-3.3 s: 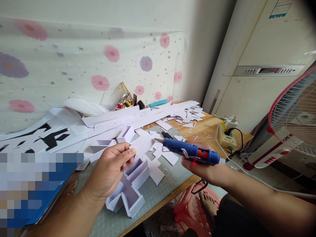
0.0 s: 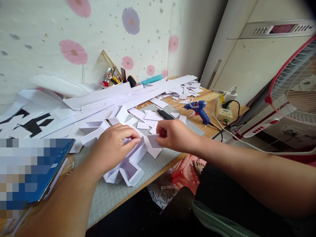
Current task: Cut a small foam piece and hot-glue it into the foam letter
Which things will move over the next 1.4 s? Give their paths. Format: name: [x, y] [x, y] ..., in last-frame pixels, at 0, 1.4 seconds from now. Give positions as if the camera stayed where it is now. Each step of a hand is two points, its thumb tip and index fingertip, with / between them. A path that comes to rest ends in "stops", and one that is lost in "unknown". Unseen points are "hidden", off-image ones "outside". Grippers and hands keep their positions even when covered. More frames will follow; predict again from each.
left hand: [139, 138]/[139, 141] [140, 146]/[138, 150]
right hand: [160, 139]/[160, 137] [156, 152]/[159, 152]

